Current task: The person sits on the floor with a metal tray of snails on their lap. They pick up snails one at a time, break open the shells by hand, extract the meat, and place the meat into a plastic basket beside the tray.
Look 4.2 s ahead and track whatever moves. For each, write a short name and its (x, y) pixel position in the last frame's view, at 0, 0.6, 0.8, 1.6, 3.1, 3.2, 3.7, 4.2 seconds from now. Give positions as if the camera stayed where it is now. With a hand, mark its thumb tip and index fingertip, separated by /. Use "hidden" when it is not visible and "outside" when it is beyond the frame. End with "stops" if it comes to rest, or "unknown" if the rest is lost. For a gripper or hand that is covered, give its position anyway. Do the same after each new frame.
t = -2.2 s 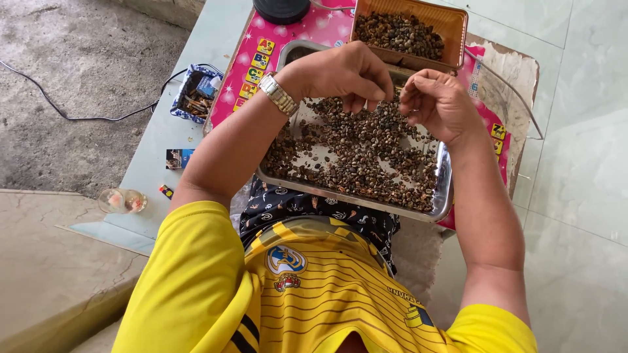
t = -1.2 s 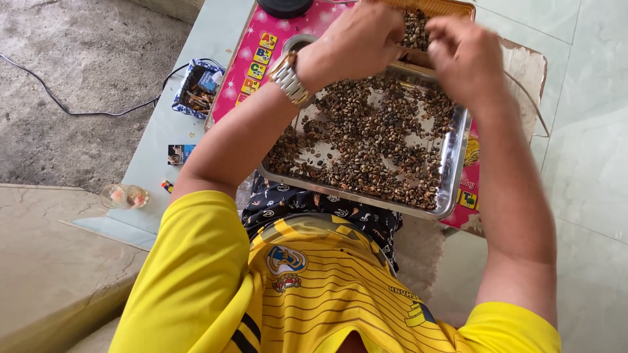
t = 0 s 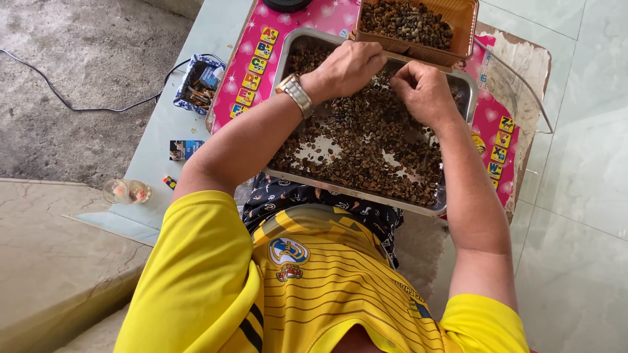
left hand: (384, 59)/(371, 73) (375, 81)/(367, 85) (373, 72)/(369, 80) (368, 77)/(371, 81) (368, 97)/(362, 81) (367, 97)/(363, 86) (377, 66)/(379, 75) (367, 91)/(365, 82)
right hand: (391, 83)/(394, 86) (384, 96)/(391, 93) (377, 100)/(388, 82) (386, 93)/(387, 91) (385, 94)/(386, 86) (376, 99)/(385, 86) (388, 78)/(389, 83) (374, 104)/(377, 87)

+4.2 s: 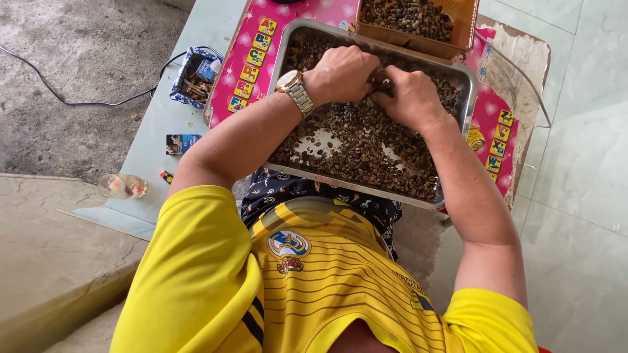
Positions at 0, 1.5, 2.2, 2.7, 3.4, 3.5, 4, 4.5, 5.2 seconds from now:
left hand: (369, 84)/(367, 75) (373, 65)/(370, 67) (370, 69)/(363, 74) (363, 63)/(361, 69) (382, 48)/(377, 60) (387, 58)/(376, 64) (362, 83)/(362, 82) (368, 59)/(360, 67) (372, 88)/(371, 73)
right hand: (375, 98)/(379, 80) (389, 84)/(385, 86) (383, 86)/(386, 86) (375, 95)/(380, 93) (394, 66)/(395, 70) (379, 81)/(385, 70) (377, 94)/(380, 90) (367, 102)/(375, 88) (415, 60)/(408, 67)

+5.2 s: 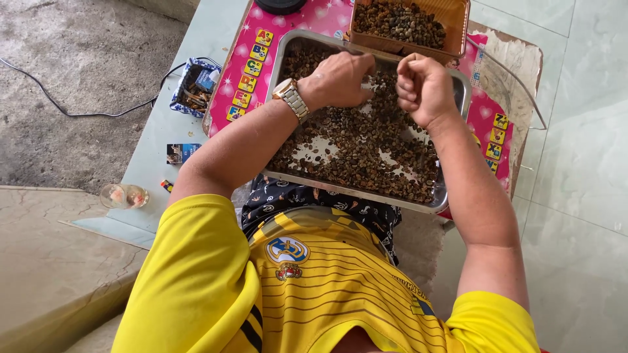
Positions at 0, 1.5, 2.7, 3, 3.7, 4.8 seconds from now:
left hand: (367, 94)/(365, 79) (361, 81)/(358, 83) (369, 83)/(363, 86) (366, 98)/(364, 87) (377, 66)/(375, 72) (331, 102)/(326, 85)
right hand: (408, 66)/(402, 73) (380, 85)/(383, 87) (377, 86)/(383, 89) (381, 85)/(389, 90) (384, 81)/(388, 87) (403, 141)/(411, 118)

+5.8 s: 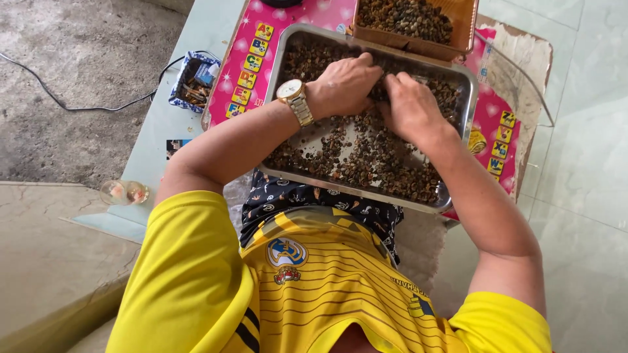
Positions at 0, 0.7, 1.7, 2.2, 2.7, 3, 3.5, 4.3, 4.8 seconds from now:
left hand: (364, 95)/(368, 83) (372, 74)/(370, 77) (369, 82)/(362, 83) (366, 62)/(361, 70) (365, 72)/(363, 74) (363, 69)/(368, 67) (368, 86)/(361, 89) (363, 88)/(362, 84) (380, 63)/(368, 75)
right hand: (385, 108)/(388, 86) (398, 70)/(400, 74) (379, 90)/(385, 88) (398, 85)/(386, 77) (378, 95)/(383, 93) (406, 77)/(406, 82) (379, 98)/(385, 90) (380, 99)/(384, 83) (408, 78)/(406, 80)

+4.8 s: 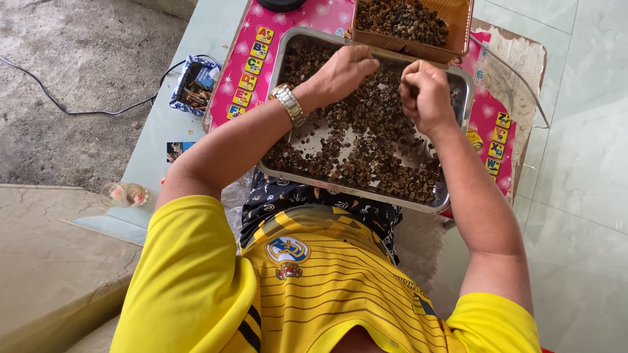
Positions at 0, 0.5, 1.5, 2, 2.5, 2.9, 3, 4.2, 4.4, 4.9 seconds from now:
left hand: (378, 63)/(366, 75) (367, 91)/(359, 91) outside/(422, 3) (366, 95)/(362, 90) (384, 63)/(373, 69) (377, 65)/(371, 71) (366, 78)/(369, 77) (368, 82)/(363, 80) (371, 75)/(369, 79) (373, 87)/(371, 71)
right hand: (405, 78)/(404, 80) (374, 102)/(379, 96) (442, 18)/(424, 1) (381, 113)/(389, 95) (389, 73)/(388, 79) (396, 80)/(392, 81) (387, 86)/(390, 76) (378, 91)/(388, 92) (381, 85)/(384, 82) (394, 71)/(392, 69)

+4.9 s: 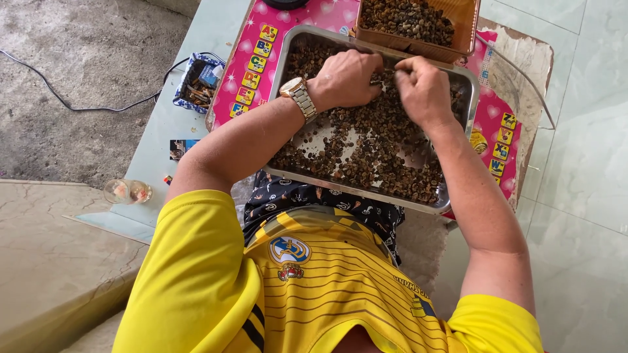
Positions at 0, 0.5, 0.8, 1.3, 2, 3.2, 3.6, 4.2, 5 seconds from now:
left hand: (377, 88)/(375, 71) (377, 74)/(377, 80) (381, 95)/(370, 95) (374, 65)/(377, 71) (368, 97)/(364, 91) (373, 101)/(368, 96) (375, 96)/(369, 94) (369, 98)/(365, 90) (378, 90)/(373, 91)
right hand: (399, 72)/(397, 70) (399, 82)/(396, 85) (410, 77)/(402, 78) (379, 93)/(385, 95) (380, 104)/(384, 94) (409, 74)/(410, 80) (377, 110)/(378, 95) (376, 105)/(391, 98) (396, 75)/(401, 87)

